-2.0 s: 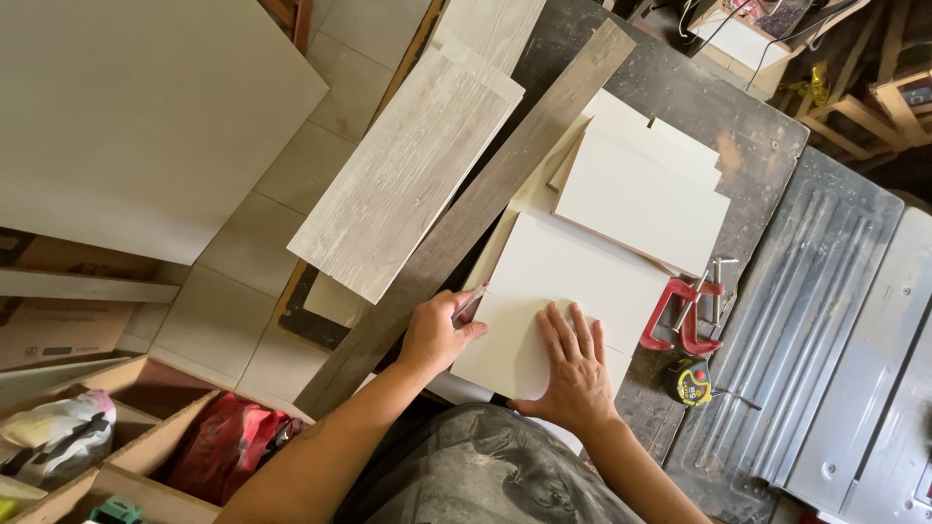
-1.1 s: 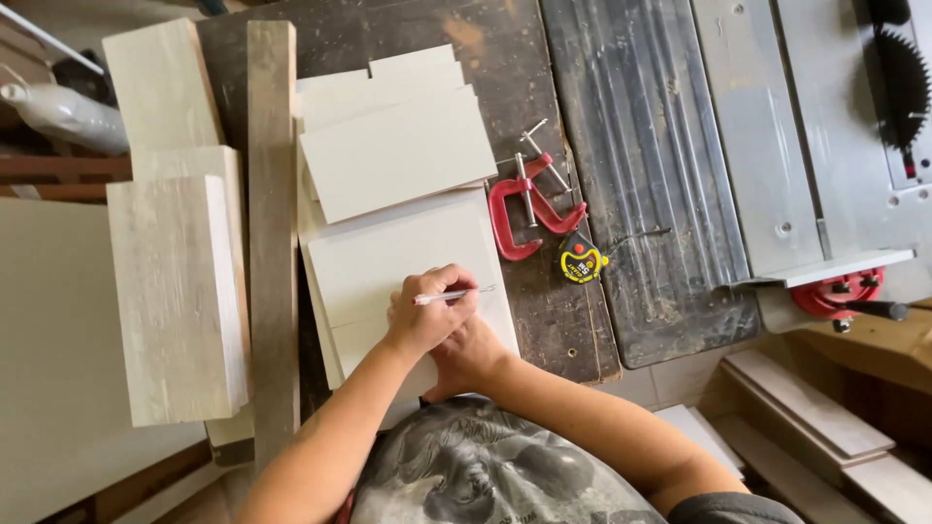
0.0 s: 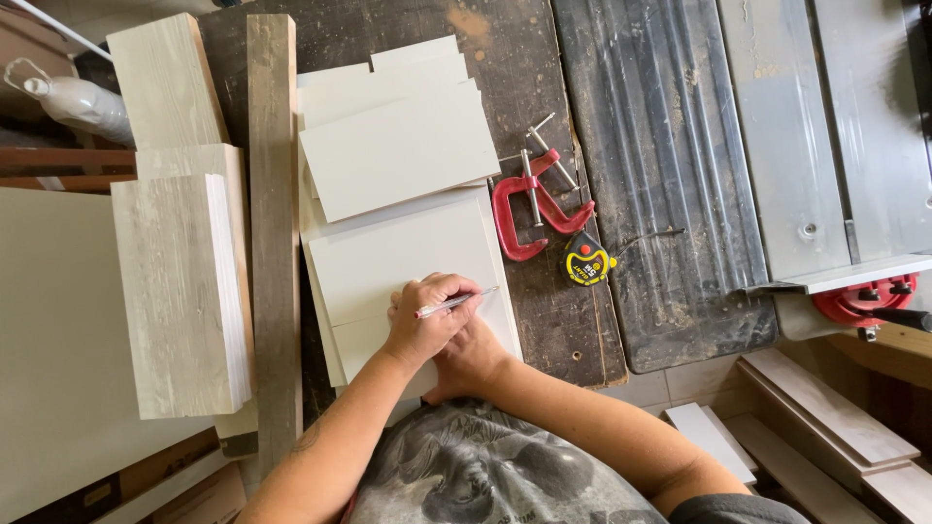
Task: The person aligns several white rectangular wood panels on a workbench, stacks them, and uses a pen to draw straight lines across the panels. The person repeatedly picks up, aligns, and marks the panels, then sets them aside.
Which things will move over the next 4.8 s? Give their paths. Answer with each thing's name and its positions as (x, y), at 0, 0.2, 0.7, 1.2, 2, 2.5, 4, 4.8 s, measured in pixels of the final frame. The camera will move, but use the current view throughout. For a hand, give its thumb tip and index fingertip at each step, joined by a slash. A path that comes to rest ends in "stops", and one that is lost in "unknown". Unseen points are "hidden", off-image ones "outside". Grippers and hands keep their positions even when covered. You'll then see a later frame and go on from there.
pen: (453, 303) (453, 303) (453, 305) (453, 306) (453, 306) (428, 302) (301, 364) (309, 395)
white rectangular wood panel: (422, 351) (422, 351) (422, 352) (421, 350) (421, 350) (417, 350) (410, 301) (409, 349)
left hand: (477, 295)/(479, 295) (477, 296)/(478, 296) (479, 297)/(481, 297) (479, 297)/(481, 298) (480, 298)/(482, 299) (463, 296)/(462, 293) (339, 355)/(312, 336) (336, 385)/(314, 369)
right hand: (408, 391)/(403, 335) (406, 393)/(403, 336) (396, 400)/(401, 335) (399, 402)/(397, 332) (397, 407)/(401, 332) (416, 397)/(400, 332) (487, 309)/(499, 266) (491, 362)/(500, 319)

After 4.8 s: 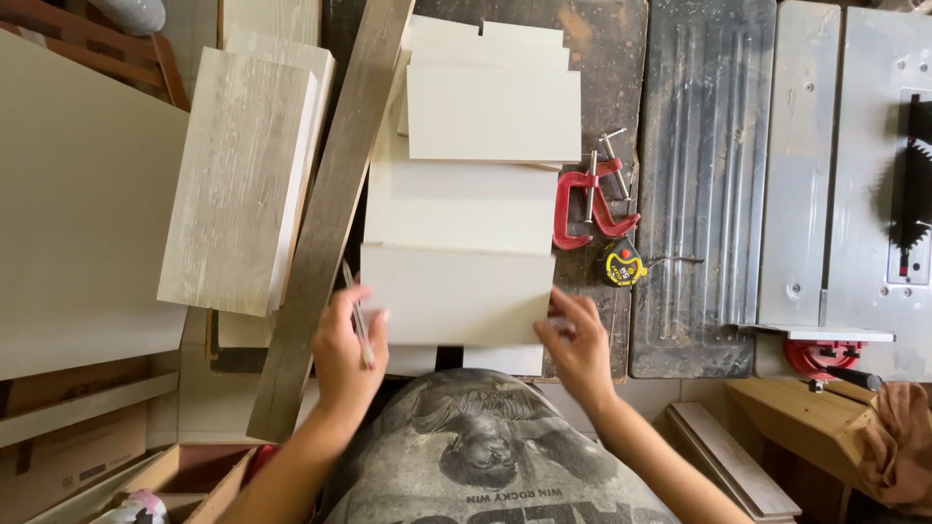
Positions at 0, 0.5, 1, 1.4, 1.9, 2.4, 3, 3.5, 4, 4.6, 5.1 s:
pen: (357, 314) (375, 226) (358, 270) (356, 276) (356, 280) (356, 282) (356, 282) (356, 280) (358, 280) (356, 277) (490, 219)
white rectangular wood panel: (457, 297) (470, 213) (466, 232) (464, 218) stops
white rectangular wood panel: (472, 207) (472, 207) (460, 315) (458, 303) (449, 299) (448, 299) (455, 302) (452, 296) (456, 300) (462, 306) (469, 304)
left hand: (384, 312)/(370, 291) (395, 223)/(385, 206) (401, 281)/(372, 250) (392, 272)/(368, 257) (388, 272)/(364, 262) (388, 271)/(366, 265) (390, 271)/(369, 265) (389, 269)/(364, 261) (392, 270)/(369, 263) (387, 266)/(371, 255) (517, 223)/(522, 217)
right hand: (536, 326)/(550, 290) (549, 251)/(561, 216) (530, 321)/(554, 270) (529, 302)/(550, 265) (418, 331)/(424, 255) (419, 330)/(427, 255) (420, 329)/(428, 255) (420, 331)/(427, 254) (421, 330)/(430, 253) (424, 331)/(433, 256) (426, 330)/(439, 267)

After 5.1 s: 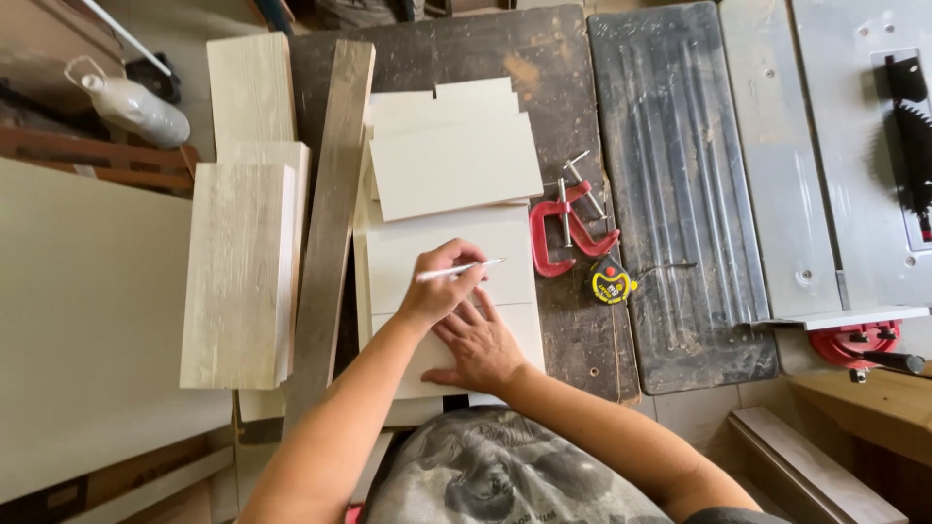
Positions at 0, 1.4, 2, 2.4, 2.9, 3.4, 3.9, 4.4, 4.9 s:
pen: (457, 269) (409, 288) (375, 316) (406, 317) (372, 335) (365, 340) (385, 357) stops
white rectangular wood panel: (449, 265) (449, 265) (463, 262) (629, 246) (743, 190) (730, 195) stops
white rectangular wood panel: (456, 167) (456, 167) (456, 167) (456, 167) (456, 167) (456, 167) (456, 167) (456, 167) (462, 251)
left hand: (483, 268)/(487, 262) (437, 262)/(448, 261) (400, 312)/(387, 297) (436, 322)/(429, 307) (400, 339)/(391, 321) (392, 344)/(383, 329) (415, 405)/(404, 346) (417, 398)/(397, 344) (414, 399)/(394, 352)
right hand: (419, 382)/(425, 318) (435, 361)/(439, 311) (535, 299)/(551, 272) (741, 275)/(738, 268) (816, 239)/(818, 238) (793, 239)/(798, 235) (543, 310)/(542, 307) (538, 169)/(553, 167) (539, 261)/(537, 256)

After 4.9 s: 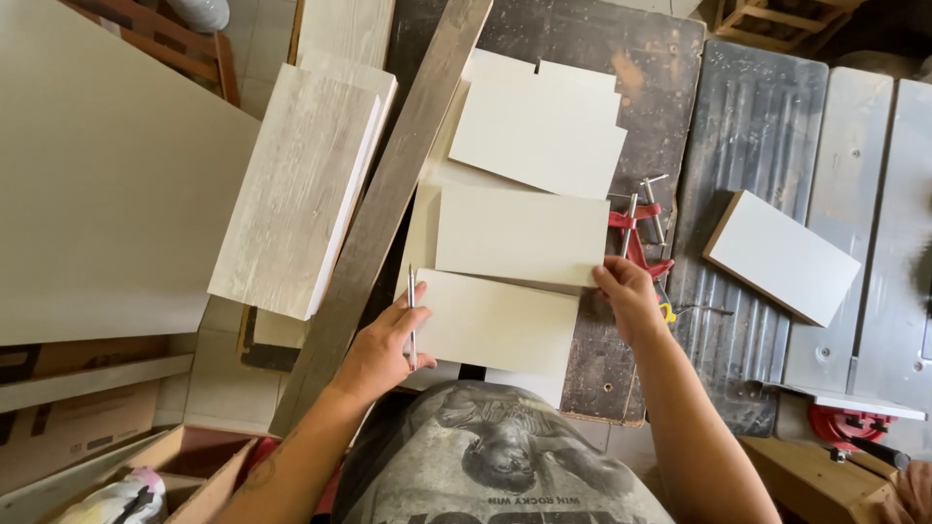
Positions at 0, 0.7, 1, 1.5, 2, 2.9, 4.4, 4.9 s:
pen: (412, 316) (400, 283) (396, 281) (394, 286) (398, 289) (395, 291) (562, 291) (562, 290)
left hand: (436, 367)/(430, 316) (430, 302)/(411, 276) (432, 292)/(410, 276) (430, 295)/(407, 282) (432, 293)/(411, 286) (432, 295)/(408, 286) (573, 294)/(578, 294) (576, 291)/(578, 293)
right hand: (595, 267)/(591, 261) (553, 316)/(583, 282) (558, 315)/(582, 294) (455, 334)/(477, 266) (455, 334)/(474, 267) (455, 333)/(475, 267) (494, 307)/(504, 286) (503, 294)/(515, 273)

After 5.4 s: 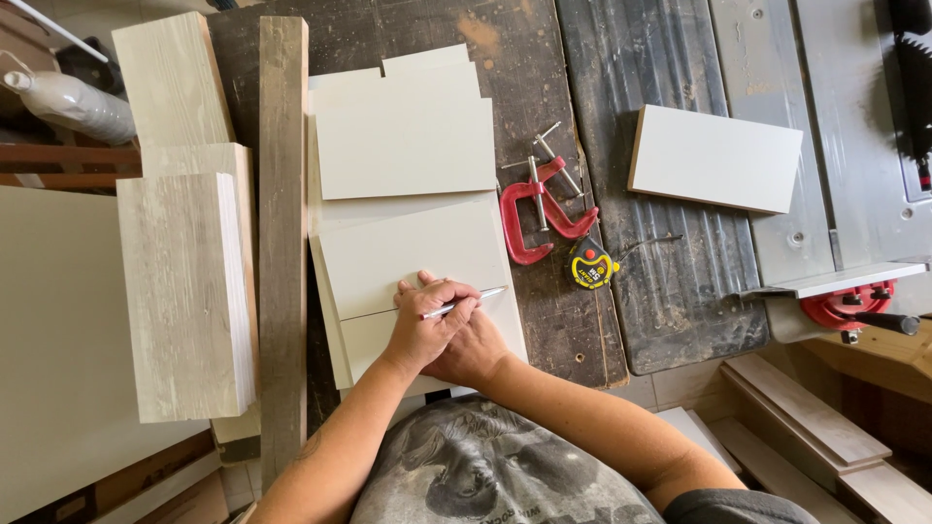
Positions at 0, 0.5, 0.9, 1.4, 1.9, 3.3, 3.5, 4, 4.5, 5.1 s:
right hand: (408, 326)/(416, 308) (412, 323)/(415, 309) (416, 310)/(412, 299) (416, 311)/(413, 297) (481, 276)/(481, 265) (480, 316)/(484, 295) (482, 320)/(487, 298) (479, 336)/(487, 310) (419, 348)/(427, 312) (398, 358)/(408, 316)

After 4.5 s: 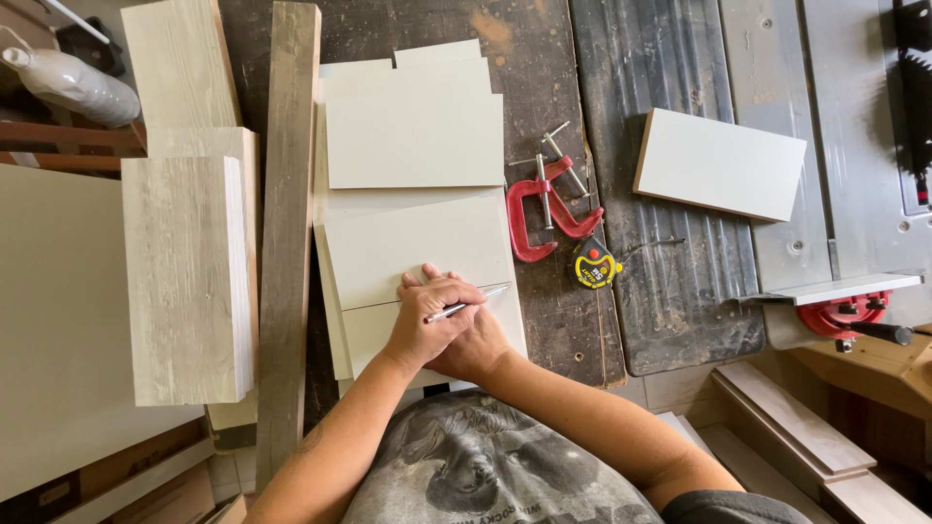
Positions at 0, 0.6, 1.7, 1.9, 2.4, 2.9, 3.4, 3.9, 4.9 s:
pen: (465, 304) (451, 305) (324, 278) (306, 310) (295, 463) (300, 444) (332, 403) (322, 356) (316, 353)
white rectangular wood panel: (430, 335) (429, 337) (396, 340) stops
white rectangular wood panel: (417, 252) (417, 252) (416, 226) (418, 262) (423, 435) (418, 410) (426, 362) stops
left hand: (475, 305)/(483, 303) (470, 308)/(479, 305) (366, 293)/(341, 276) (344, 312)/(327, 316) (343, 463)/(325, 469) (341, 443)/(329, 452) (366, 408)/(349, 409) (360, 362)/(337, 355) (362, 353)/(334, 355)
right hand: (422, 344)/(431, 309) (401, 354)/(412, 311) (500, 262)/(512, 231) (517, 271)/(521, 261) (533, 432)/(527, 413) (526, 405)/(522, 380) (512, 375)/(520, 333) (500, 335)/(508, 299) (443, 404)/(408, 317)

